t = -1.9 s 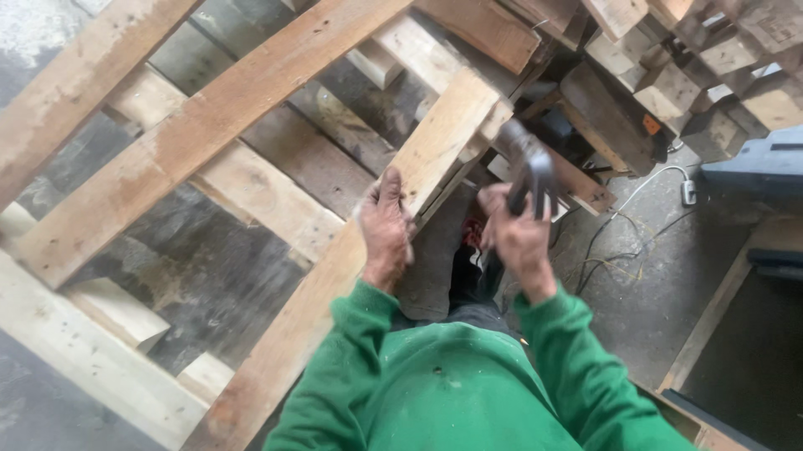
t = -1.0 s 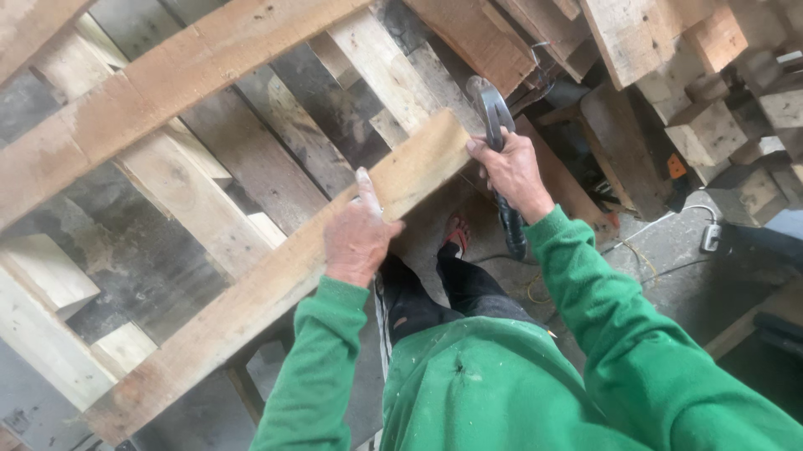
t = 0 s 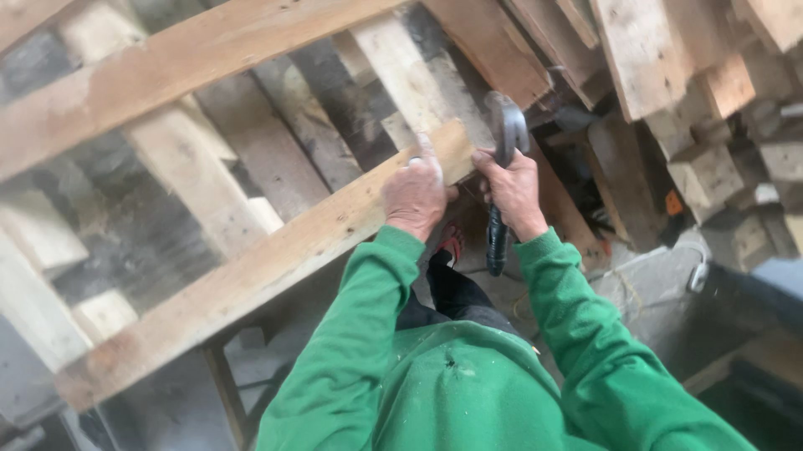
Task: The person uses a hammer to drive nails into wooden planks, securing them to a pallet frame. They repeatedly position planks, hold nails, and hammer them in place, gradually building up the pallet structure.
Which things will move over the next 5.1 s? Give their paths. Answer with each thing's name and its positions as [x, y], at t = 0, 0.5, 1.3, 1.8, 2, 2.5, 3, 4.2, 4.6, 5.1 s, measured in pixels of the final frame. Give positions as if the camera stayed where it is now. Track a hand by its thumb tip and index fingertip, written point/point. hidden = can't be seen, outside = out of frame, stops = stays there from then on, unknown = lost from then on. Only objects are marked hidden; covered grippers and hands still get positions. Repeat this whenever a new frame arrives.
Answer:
claw hammer with black grip: [504, 163] [477, 191] [480, 216] [471, 219] [482, 220] [544, 247] [520, 231] [433, 236] [434, 243] [453, 241]
pale wooden plank with a reddish end: [274, 266] [222, 307] [172, 360] [125, 410] [121, 403] [219, 170] stops
handful of dark nails: hidden hidden hidden hidden hidden [345, 276] [393, 214] [370, 172] [362, 170] [381, 147]
left hand: [454, 187]/[418, 132] [281, 299]/[291, 298] [203, 338]/[223, 336] [186, 345]/[208, 346] [203, 345]/[222, 342] [333, 258]/[342, 239] [380, 189]/[390, 183] [386, 147]/[382, 149] [381, 133]/[385, 135] [410, 148]/[407, 141]
right hand: [480, 157]/[480, 157] [449, 175]/[455, 176] [446, 164]/[447, 166] [442, 200]/[447, 202] [456, 200]/[464, 205] [521, 233]/[522, 232] [502, 272]/[503, 249] [415, 269]/[419, 252] [411, 278]/[424, 279] [432, 277]/[433, 275]

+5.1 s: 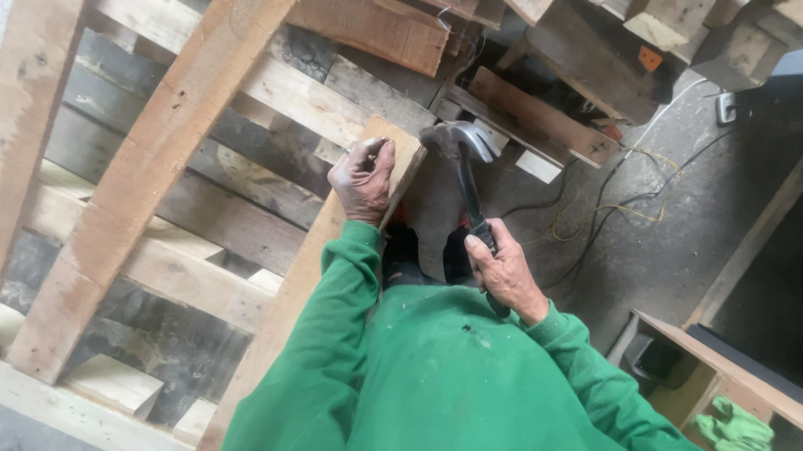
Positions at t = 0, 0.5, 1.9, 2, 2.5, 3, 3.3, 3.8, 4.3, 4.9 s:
claw hammer with black grip: [470, 200] [462, 200] [465, 109] [450, 99] [453, 111] [455, 114] [451, 107] [452, 118] [467, 139] [467, 190]
pale wooden plank with a reddish end: [305, 282] [305, 282] [272, 327] [281, 322] [287, 311] [278, 306] [274, 297] [282, 292] [284, 286] [293, 301]
handful of dark nails: [369, 158] [376, 158] hidden hidden [354, 172] [356, 173] [355, 166] [353, 169] [358, 166] [363, 163]
left hand: [393, 144]/[386, 140] [392, 147]/[386, 137] [352, 139]/[361, 145] [345, 146]/[353, 145] [373, 150]/[364, 150] [377, 160]/[357, 154] [375, 152]/[361, 157] [373, 151]/[364, 159] [383, 154]/[361, 151] [413, 164]/[384, 167]
right hand: [470, 240]/[470, 238] [467, 245]/[471, 236] [441, 171]/[456, 162] [425, 147]/[442, 140] [424, 141]/[435, 131] [419, 151]/[431, 148] [416, 135]/[430, 131] [420, 137]/[430, 133] [435, 176]/[450, 171] [453, 237]/[464, 235]

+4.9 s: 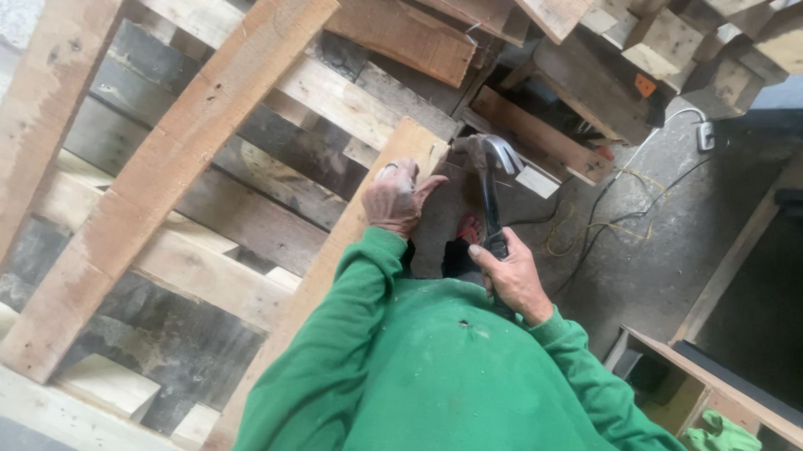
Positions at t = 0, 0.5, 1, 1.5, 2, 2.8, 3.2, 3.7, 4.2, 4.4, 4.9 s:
claw hammer with black grip: [491, 207] [497, 202] [493, 195] [522, 177] [497, 202] [467, 217] [447, 157] [353, 340] [308, 423] [306, 424] outside
pale wooden plank with a reddish end: [314, 294] [305, 311] stops
handful of dark nails: [394, 170] [398, 168] [371, 164] [371, 168] [366, 166] [364, 224] [330, 293] [295, 428] outside outside outside
left hand: [443, 176]/[414, 176] [417, 167]/[397, 160] [385, 162]/[379, 159] [381, 162]/[375, 157] [380, 168]/[373, 162] [347, 209]/[347, 191] [304, 277]/[309, 271] [271, 425]/[281, 419] outside outside [239, 449]/outside
right hand: [473, 249]/[483, 249] [498, 248]/[497, 252] [510, 231]/[510, 246] [524, 214]/[517, 234] [502, 232]/[505, 246] [475, 236]/[480, 249] [455, 170]/[470, 186] [376, 361]/[386, 361] [324, 444]/[345, 436] outside/[348, 438] outside

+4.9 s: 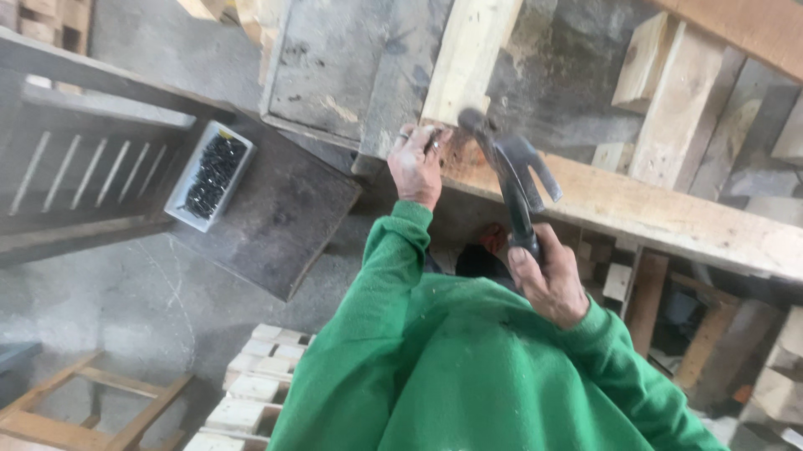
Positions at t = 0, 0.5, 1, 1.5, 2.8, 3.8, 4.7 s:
claw hammer with black grip: [519, 210] [506, 201] [558, 166] [553, 174] [465, 97] [527, 102] [480, 202]
handful of dark nails: [432, 143] [426, 151] [379, 126] [410, 134] [403, 128] [397, 112] hidden
left hand: [446, 139]/[437, 133] [437, 146]/[433, 138] [402, 121]/[391, 125] [430, 130]/[417, 122] [422, 122]/[413, 119] [411, 109]/[405, 110] [404, 98]/[396, 97]
right hand: [513, 254]/[516, 254] [503, 238]/[512, 244] [557, 191]/[543, 208] [546, 196]/[536, 213] [474, 98]/[496, 120] [536, 95]/[521, 130] [526, 217]/[523, 191]

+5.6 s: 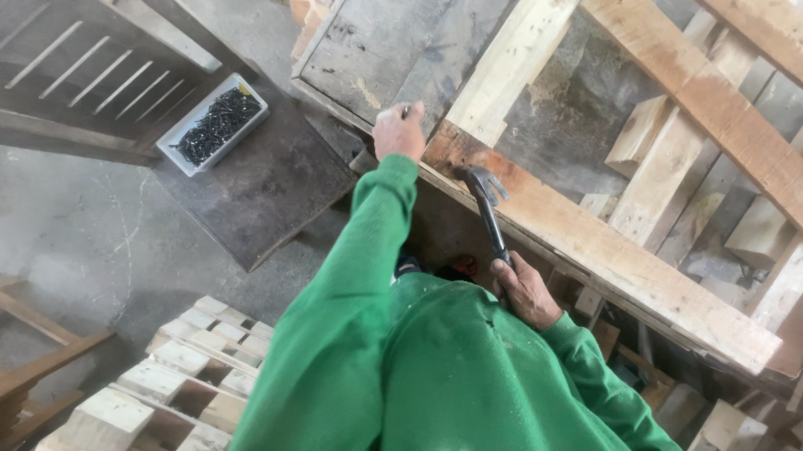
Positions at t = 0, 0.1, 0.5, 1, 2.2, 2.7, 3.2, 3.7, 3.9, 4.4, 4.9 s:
claw hammer with black grip: [492, 228] [493, 231] [631, 208] [718, 263] [551, 230] [659, 247] [549, 215] [495, 263] [556, 320] outside [736, 377]
handful of dark nails: [405, 113] [412, 107] [407, 109] hidden hidden hidden [400, 120] [444, 130] [467, 134] [643, 287] [681, 264]
left hand: [421, 105]/[418, 115] [413, 99]/[410, 106] [413, 98]/[409, 116] [405, 105]/[404, 117] [399, 101]/[397, 116] [401, 104]/[398, 118] [406, 108]/[403, 115] [431, 128]/[426, 127] [480, 120]/[474, 125] [671, 277]/[661, 281] [696, 266]/[678, 261]
right hand: [497, 262]/[499, 274] [495, 264]/[497, 277] [560, 258]/[543, 254] [648, 269]/[631, 241] [530, 216]/[528, 229] [560, 217]/[556, 219] [528, 244]/[520, 243] [496, 297]/[491, 313] [543, 356]/[531, 360] outside [734, 396]/[707, 388]

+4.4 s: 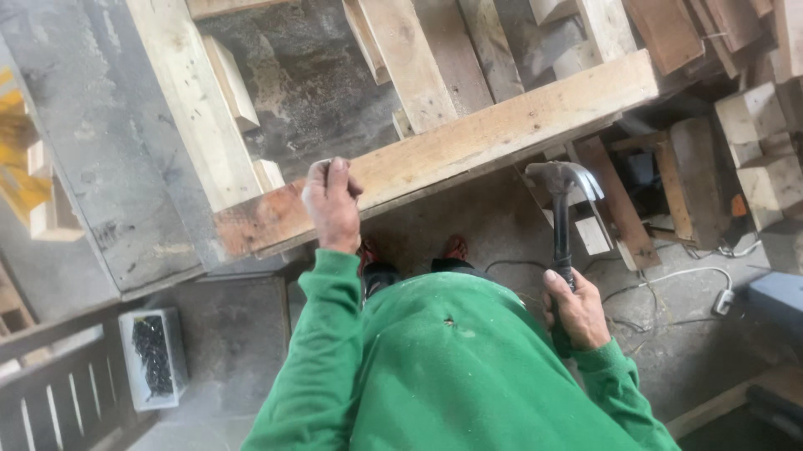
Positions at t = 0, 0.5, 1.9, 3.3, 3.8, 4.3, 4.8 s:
claw hammer with black grip: [562, 238] [503, 119] [501, 126] [448, 247] [342, 104] [352, 62] [419, 176]
handful of dark nails: [341, 179] [377, 108] [357, 122] [377, 145] [368, 140] [360, 135] [353, 131]
left hand: [340, 151]/[346, 159] [382, 98]/[378, 108] [361, 111]/[361, 122] [386, 132]/[383, 134] [388, 148]/[386, 143] [373, 126]/[370, 132] [355, 117]/[357, 112]
right hand: [548, 268]/[550, 281] [514, 136]/[504, 150] [515, 133]/[501, 155] [473, 275]/[471, 244] [375, 142]/[382, 113] [365, 82]/[378, 62] [421, 220]/[424, 201]

